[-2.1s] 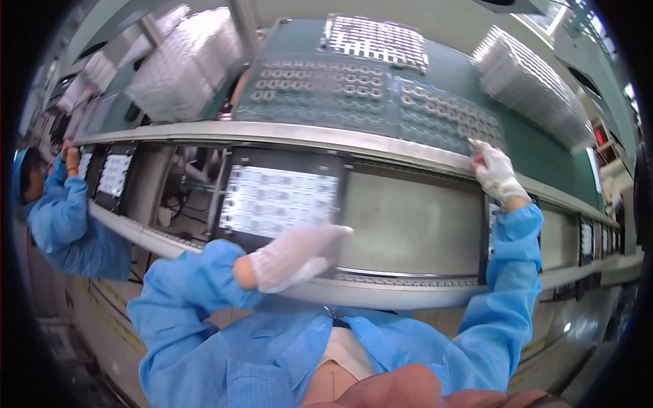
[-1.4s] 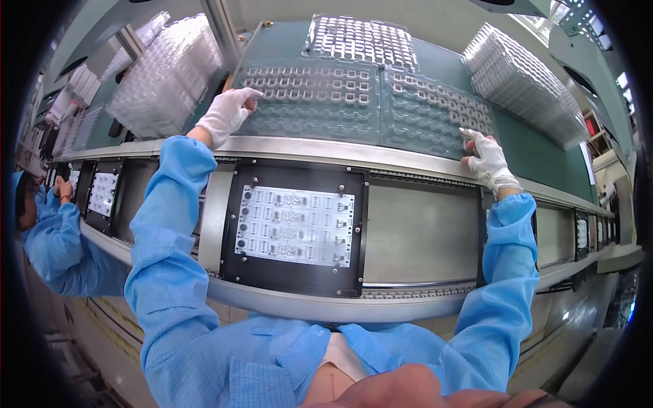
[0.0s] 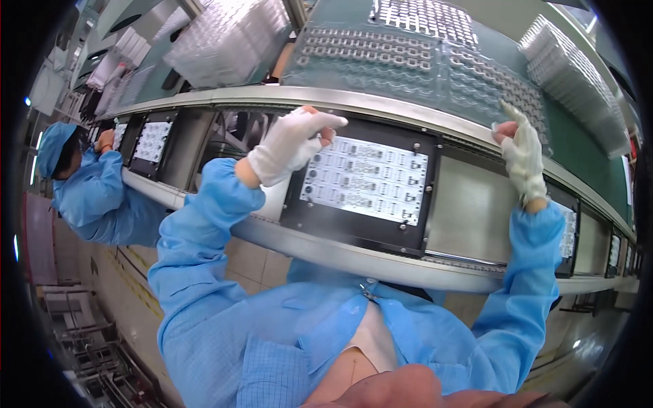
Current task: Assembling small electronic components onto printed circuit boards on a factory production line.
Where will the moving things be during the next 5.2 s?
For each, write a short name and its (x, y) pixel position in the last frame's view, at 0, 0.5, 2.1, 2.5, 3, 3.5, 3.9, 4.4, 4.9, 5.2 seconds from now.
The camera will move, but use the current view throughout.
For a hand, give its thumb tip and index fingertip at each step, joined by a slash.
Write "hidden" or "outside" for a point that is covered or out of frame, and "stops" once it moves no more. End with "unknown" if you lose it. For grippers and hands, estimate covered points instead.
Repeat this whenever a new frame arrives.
small square metal component: (495, 129) (424, 159) (385, 148) (366, 142) (387, 153) hidden hidden hidden (413, 164) (406, 159)
left hand: (324, 141)/(342, 122) (327, 145)/(343, 138) (322, 140)/(334, 120) (316, 136)/(329, 123) (303, 80)/(311, 68) (312, 121)/(322, 108) (319, 136)/(329, 125) (316, 139)/(326, 128) (300, 61)/(308, 50) (275, 65)/(291, 54)
right hand: (505, 140)/(501, 104) (442, 169)/(441, 138) (431, 175)/(407, 143) (433, 172)/(403, 138) (435, 175)/(408, 137) (440, 176)/(412, 139) (441, 173)/(412, 142) (444, 178)/(409, 146) (452, 181)/(435, 146) (507, 136)/(505, 106)

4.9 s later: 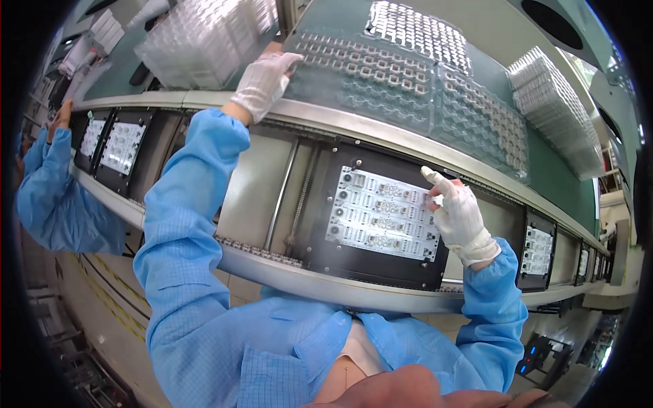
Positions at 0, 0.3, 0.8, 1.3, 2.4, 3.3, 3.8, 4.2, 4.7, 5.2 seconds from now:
small square metal component: hidden (272, 68) (332, 155) hidden (352, 193) stops
small square metal component: hidden hidden (488, 117) (467, 152) (422, 205) (428, 211) stops
small square metal component: hidden hidden hidden hidden hidden hidden (350, 77) (350, 202) hidden hidden
small square metal component: hidden hidden hidden hidden hidden hidden hidden (502, 138) (445, 176) (412, 170)
left hand: (288, 71)/(299, 59) (258, 72)/(277, 61) (309, 158)/(333, 141) (326, 190)/(346, 181) (326, 172)/(345, 153) (360, 77)/(372, 71) (339, 80)/(358, 69) (349, 195)/(371, 181) (335, 202)/(362, 190) (292, 202)/(322, 182)
right hand: (440, 205)/(427, 172) (492, 161)/(492, 133) (491, 121)/(488, 101) (465, 154)/(463, 125) (425, 219)/(411, 184) (432, 217)/(423, 194) (492, 157)/(488, 136) (505, 144)/(507, 119) (446, 179)/(458, 143) (409, 172)/(425, 145)

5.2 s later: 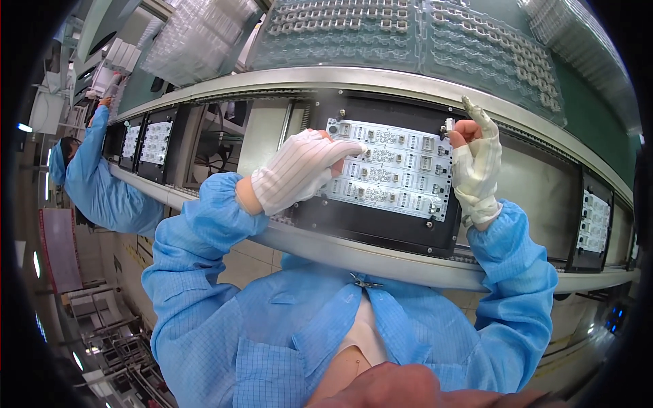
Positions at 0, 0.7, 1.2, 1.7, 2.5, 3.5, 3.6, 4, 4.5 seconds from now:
small square metal component: (449, 125) (426, 182) (463, 194) stops
small square metal component: hidden hidden hidden hidden (528, 92) (490, 128) (485, 130) (469, 168) (467, 200)
left hand: (334, 171)/(362, 148) (348, 148)/(361, 127) (377, 137)/(396, 119) (386, 90)/(399, 78) (389, 39)/(408, 26) (362, 187)/(386, 172) (364, 187)/(385, 172) (365, 187)/(392, 181) (396, 182)/(403, 181)
right hand: (454, 132)/(467, 101) (460, 189)/(449, 148) (484, 204)/(467, 170) (478, 209)/(462, 179) (538, 95)/(531, 74) (500, 136)/(496, 107) (496, 141)/(493, 112) (483, 177)/(479, 131) (477, 206)/(466, 169)

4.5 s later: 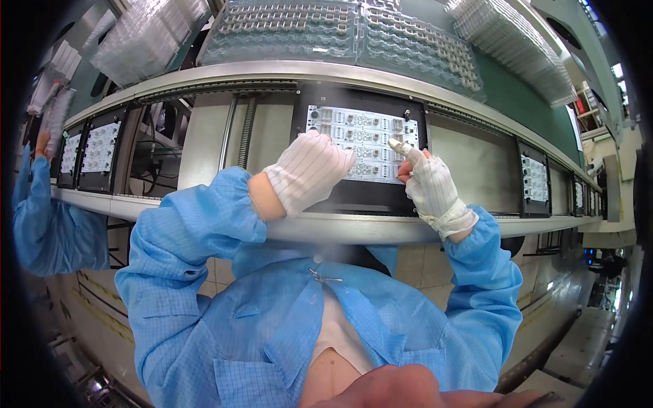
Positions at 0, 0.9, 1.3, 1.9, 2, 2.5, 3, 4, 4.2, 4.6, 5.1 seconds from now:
small square metal component: (399, 171) (414, 174) hidden hidden hidden hidden (427, 177) stops
left hand: (330, 164)/(337, 162) (328, 138)/(352, 125) (345, 133)/(360, 120) (345, 157)/(371, 147) (344, 163)/(370, 155) (361, 184)/(373, 173) (318, 178)/(331, 178) (289, 131)/(313, 124) (288, 127)/(311, 102) (317, 128)/(334, 105) (322, 121)/(334, 96)
right hand: (410, 176)/(394, 143) (421, 172)/(408, 147) (404, 143)/(389, 123) (414, 158)/(400, 140) (418, 160)/(405, 141) (425, 181)/(411, 159) (458, 141)/(444, 114) (421, 103)/(396, 71) (420, 109)/(394, 78) (450, 116)/(449, 86) (466, 120)/(469, 100)

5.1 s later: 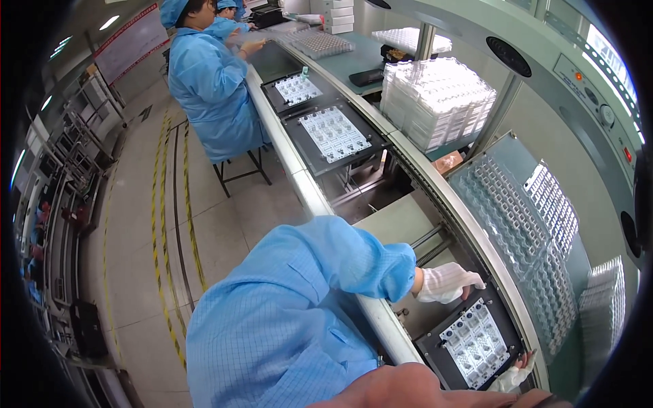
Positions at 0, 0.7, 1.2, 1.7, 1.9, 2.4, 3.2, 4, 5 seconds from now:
black carrier with white circuit board panel: (474, 344) (474, 344) (474, 344) (474, 344) (474, 344) (474, 344) (463, 330) (478, 341) (506, 387)
left hand: (460, 292)/(479, 286) (472, 245)/(486, 233) (471, 226)/(484, 213) (467, 220)/(484, 207) (467, 218)/(487, 207) (474, 272)/(485, 266) (443, 297)/(460, 286) (432, 293)/(449, 285) (390, 246)/(411, 244)
right hand: (520, 361)/(534, 349) (509, 315)/(525, 296) (485, 264)/(485, 234) (469, 279)/(468, 251) (483, 285)/(488, 252) (485, 319)/(491, 289) (484, 368)/(508, 357) (450, 355)/(462, 335) (463, 364)/(482, 339)

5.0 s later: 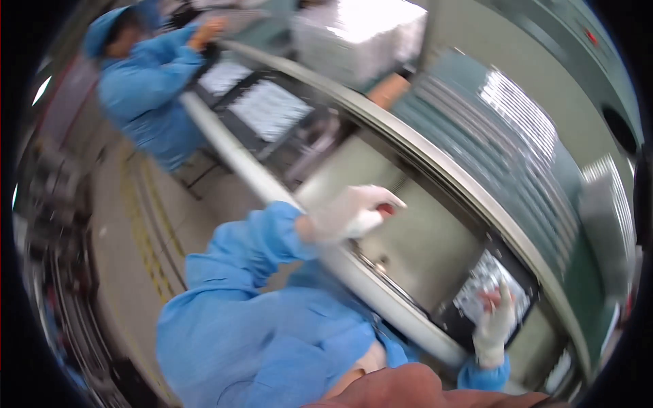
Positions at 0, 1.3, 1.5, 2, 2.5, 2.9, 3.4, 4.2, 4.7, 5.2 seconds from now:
black carrier with white circuit board panel: (269, 110) (386, 202) (425, 233) (405, 233) stops
left hand: (374, 213)/(395, 204) (406, 275)/(420, 260) (439, 313)/(456, 299) (418, 163)/(432, 147) (387, 184)/(403, 165) (391, 181)/(406, 167) (395, 159)/(403, 139) (380, 159)/(395, 140) (410, 113)/(425, 103) (405, 92)/(421, 89)
right hand: (488, 306)/(500, 278) (480, 306)/(479, 283) (482, 286)/(484, 260) (498, 272)/(510, 248) (484, 279)/(499, 253) (481, 270)/(497, 245) (494, 257)/(508, 243) (495, 263)/(496, 263) (477, 261)/(477, 260) (499, 265)/(505, 248)

